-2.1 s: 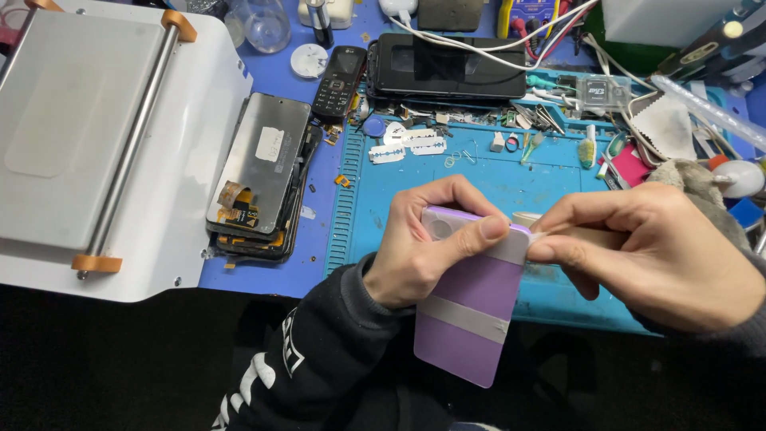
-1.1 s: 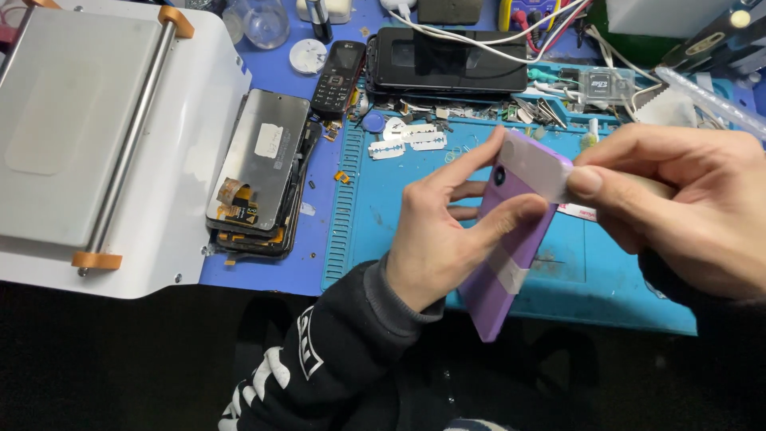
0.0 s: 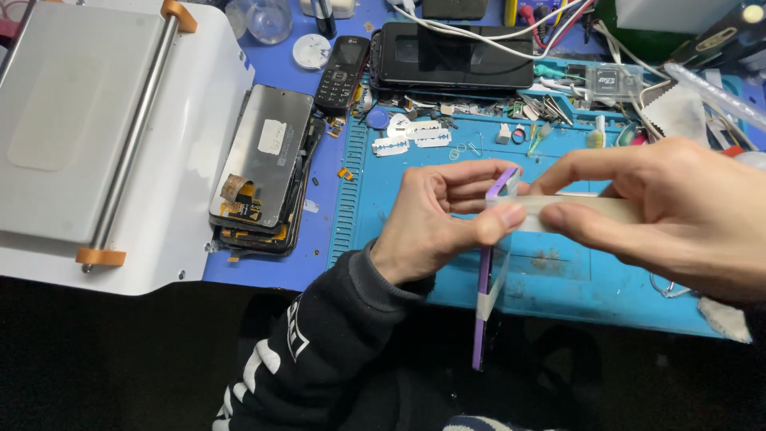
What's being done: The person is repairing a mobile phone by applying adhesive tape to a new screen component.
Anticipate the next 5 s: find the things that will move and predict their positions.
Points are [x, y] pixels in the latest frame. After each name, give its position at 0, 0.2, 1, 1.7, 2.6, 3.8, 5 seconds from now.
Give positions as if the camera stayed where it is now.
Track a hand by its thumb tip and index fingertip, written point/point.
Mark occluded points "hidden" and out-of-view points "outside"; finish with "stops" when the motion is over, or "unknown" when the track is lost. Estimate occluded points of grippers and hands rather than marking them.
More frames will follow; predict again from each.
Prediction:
purple smartphone: [494, 273] [493, 280] [513, 284] [502, 270] [501, 274] [491, 267] [513, 253]
roll of masking tape: [598, 212] [640, 208] [630, 198] [609, 192] [599, 209] [592, 207] [598, 192]
left hand: [512, 215]/[515, 171] [513, 226]/[520, 177] [498, 237]/[538, 194] [510, 208]/[542, 184] [500, 206]/[530, 195] [530, 209]/[532, 199] [513, 170]/[505, 178]
right hand: [544, 223]/[547, 210] [572, 222]/[575, 214] [583, 209]/[583, 212] [555, 198]/[566, 209] [561, 195]/[558, 206] [556, 208]/[555, 197] [544, 190]/[612, 119]

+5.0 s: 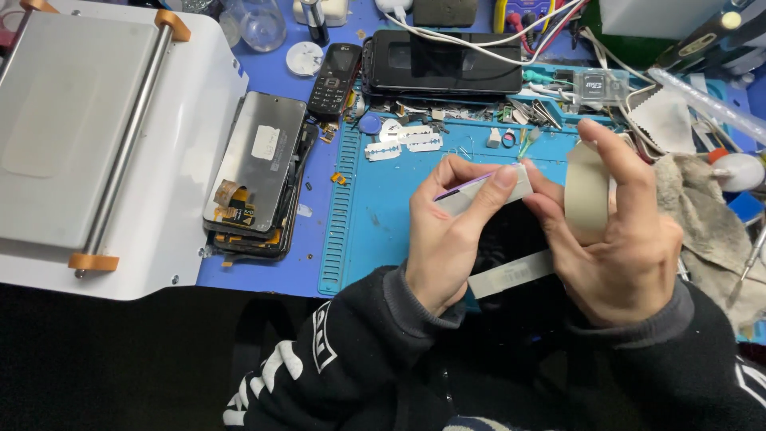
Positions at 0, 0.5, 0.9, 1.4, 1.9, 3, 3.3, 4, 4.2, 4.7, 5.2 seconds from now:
purple smartphone: [505, 255] [503, 265] [508, 260] [513, 281] [483, 231] [542, 155] [554, 139] [549, 138] stops
roll of masking tape: [586, 194] [619, 172] [581, 197] [566, 184] [587, 211] [612, 212] [605, 213] [621, 201] stops
left hand: [504, 173]/[497, 181] [500, 173]/[492, 182] [513, 181]/[498, 189] [531, 199]/[511, 206] [454, 140]/[448, 150] [494, 230]/[501, 227] [503, 228]/[511, 247] [507, 266]/[513, 231] [504, 228]/[499, 245] [496, 207]/[514, 235] [472, 185]/[510, 213]
right hand: [535, 193]/[598, 123] [570, 180]/[593, 126] [534, 187]/[583, 125] [556, 177]/[534, 147] [579, 230]/[586, 161] [575, 215]/[606, 161] [579, 204]/[613, 156] [581, 194]/[632, 144] [580, 194]/[626, 151] [587, 187]/[626, 144] [592, 186]/[624, 143]

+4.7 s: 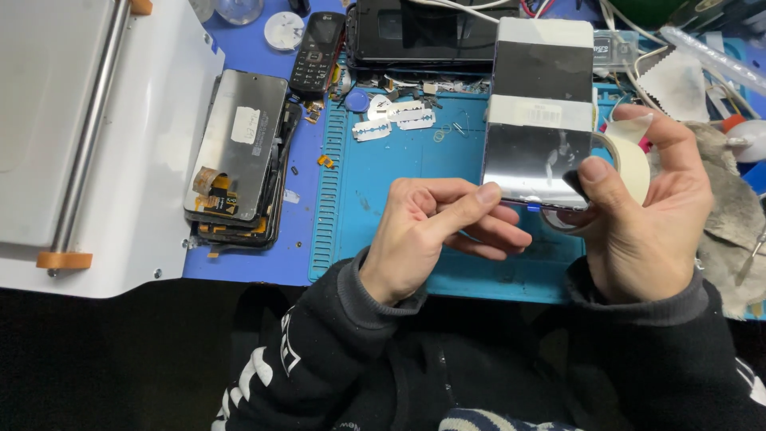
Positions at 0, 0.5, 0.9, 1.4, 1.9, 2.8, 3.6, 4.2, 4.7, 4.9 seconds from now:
purple smartphone: [540, 111] [540, 114] [537, 113] [510, 144] [488, 145] [476, 139] [466, 128] stops
roll of masking tape: [621, 172] [623, 173] [616, 174] [599, 191] [572, 208] [575, 198] [577, 230] [556, 224] [554, 217] [554, 216]
left hand: [486, 187]/[507, 217] [460, 165]/[503, 193] [481, 190]/[496, 210] [491, 186]/[489, 135] [489, 194]/[467, 121] [498, 205]/[500, 197] [478, 169]/[451, 106] [473, 166]/[464, 121] [486, 183]/[461, 122] [494, 191]/[461, 121]
right hand: [586, 162]/[630, 113] [591, 161]/[628, 112] [586, 163]/[622, 115] [566, 189]/[609, 132] [532, 241]/[570, 144] [527, 244]/[532, 150] [545, 199]/[550, 218] [503, 211]/[519, 225] [505, 212]/[525, 225] [507, 215]/[525, 223]

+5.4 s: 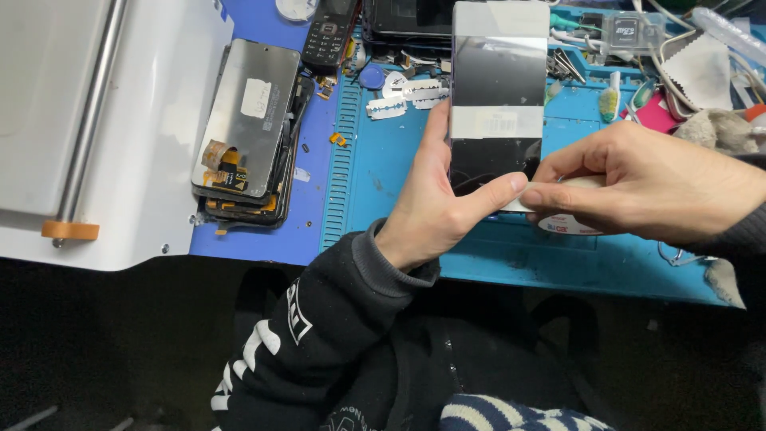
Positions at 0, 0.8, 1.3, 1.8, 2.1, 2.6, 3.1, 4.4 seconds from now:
purple smartphone: [498, 108] [502, 103] [526, 105] [514, 107] [514, 117] [488, 116] [483, 105] [522, 120]
roll of masking tape: [577, 208] [584, 208] [609, 209] [636, 198] [621, 215] [599, 208] [615, 202] [619, 212]
left hand: [518, 181]/[487, 92] [517, 182]/[479, 82] [527, 194]/[491, 98] [516, 198]/[491, 104] [510, 216]/[496, 106] [531, 220]/[504, 120] [531, 214]/[501, 106] [541, 235]/[533, 110]
right hand: [523, 200]/[539, 213] [527, 199]/[547, 216] [561, 217]/[581, 205] [570, 204]/[585, 213] [572, 214]/[573, 223] [549, 216]/[542, 221] [550, 208]/[536, 195] [563, 217]/[561, 217]

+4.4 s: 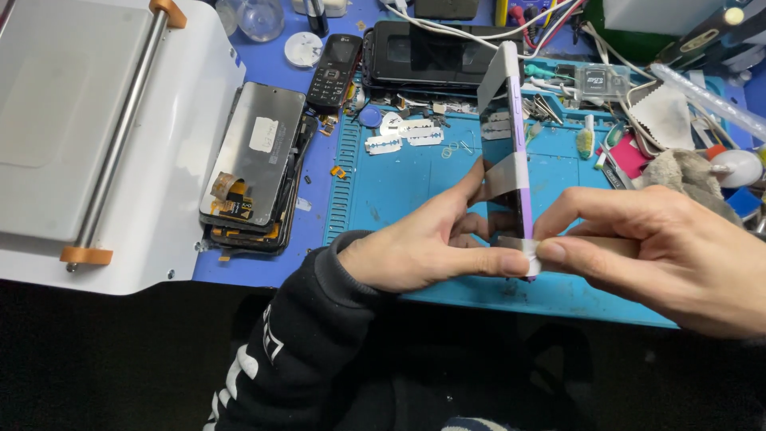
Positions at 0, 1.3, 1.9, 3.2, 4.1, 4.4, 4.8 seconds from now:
purple smartphone: [507, 165] [506, 158] [498, 153] [480, 162] [478, 154] [483, 154] [467, 145]
roll of masking tape: [598, 248] [593, 263] [607, 250] [616, 199] [624, 201] [629, 212] [589, 227]
left hand: [527, 269]/[517, 156] [534, 285]/[530, 169] [539, 284]/[532, 167] [528, 245]/[536, 170] [505, 244]/[532, 176] [503, 254]/[539, 195] [524, 232]/[521, 220]
right hand: [549, 252]/[547, 252] [543, 271]/[522, 269] [571, 281]/[542, 242] [552, 224]/[562, 214] [557, 218]/[564, 222] [566, 223]/[566, 230] [542, 234]/[537, 233]

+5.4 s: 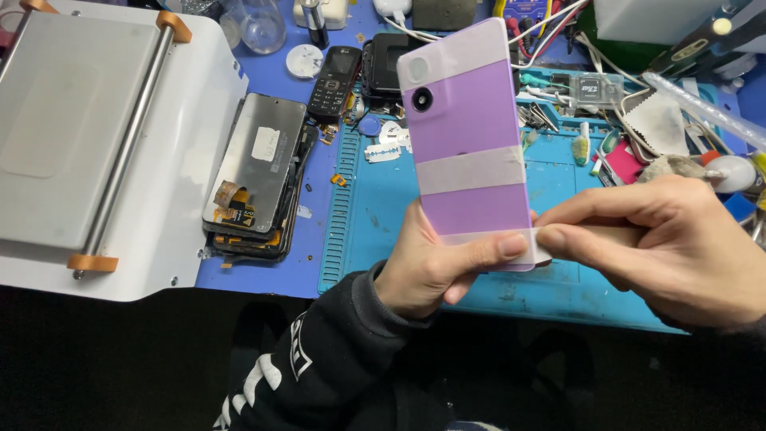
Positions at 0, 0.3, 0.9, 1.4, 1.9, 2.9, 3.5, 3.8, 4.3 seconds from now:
purple smartphone: [469, 150] [509, 184] [522, 185] [509, 178] [506, 158] [473, 166] [465, 171] [471, 175] [452, 157]
roll of masking tape: [604, 236] [624, 243] [608, 258] [574, 265] [572, 248] [599, 236] [618, 206] [613, 207] [585, 226]
left hand: [515, 241]/[522, 225] [493, 257]/[513, 206] [503, 264]/[512, 187] [528, 285]/[506, 162] [526, 274]/[504, 164] [510, 270]/[498, 165] [505, 280]/[517, 170] [503, 280]/[522, 172] [518, 241]/[521, 198]
right hand: [555, 242]/[543, 230] [597, 218]/[585, 219] [570, 261]/[564, 258] [536, 275]/[523, 270] [537, 238]/[531, 238] [562, 257]/[543, 242] [558, 236]/[562, 225] [552, 235]/[558, 226] [542, 233]/[540, 232]

